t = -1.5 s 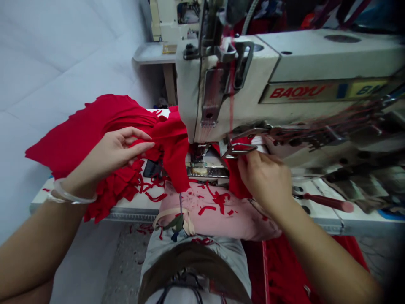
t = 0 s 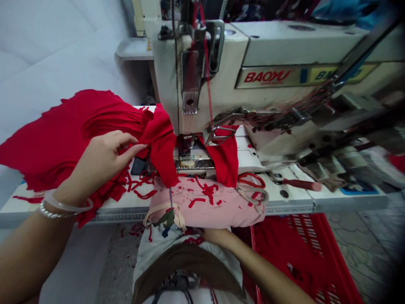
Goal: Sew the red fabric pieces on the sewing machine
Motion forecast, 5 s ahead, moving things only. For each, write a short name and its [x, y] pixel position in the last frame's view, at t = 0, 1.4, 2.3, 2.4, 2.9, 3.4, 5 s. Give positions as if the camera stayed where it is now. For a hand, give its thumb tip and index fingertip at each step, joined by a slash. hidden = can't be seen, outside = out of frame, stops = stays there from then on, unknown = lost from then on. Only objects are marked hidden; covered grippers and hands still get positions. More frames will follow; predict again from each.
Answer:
left hand: [144, 148]/[138, 148] [92, 123]/[116, 113] [175, 168]/[184, 157] [177, 169]/[185, 159] [176, 167]/[186, 157] [174, 166]/[182, 158] [111, 143]/[116, 147]

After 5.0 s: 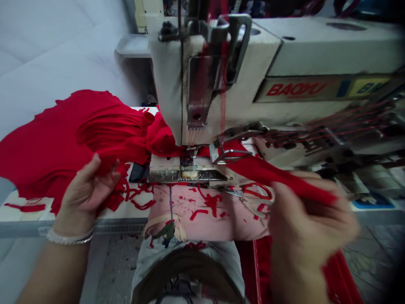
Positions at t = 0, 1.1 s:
left hand: [106, 153]/[112, 156] [176, 183]/[185, 171]

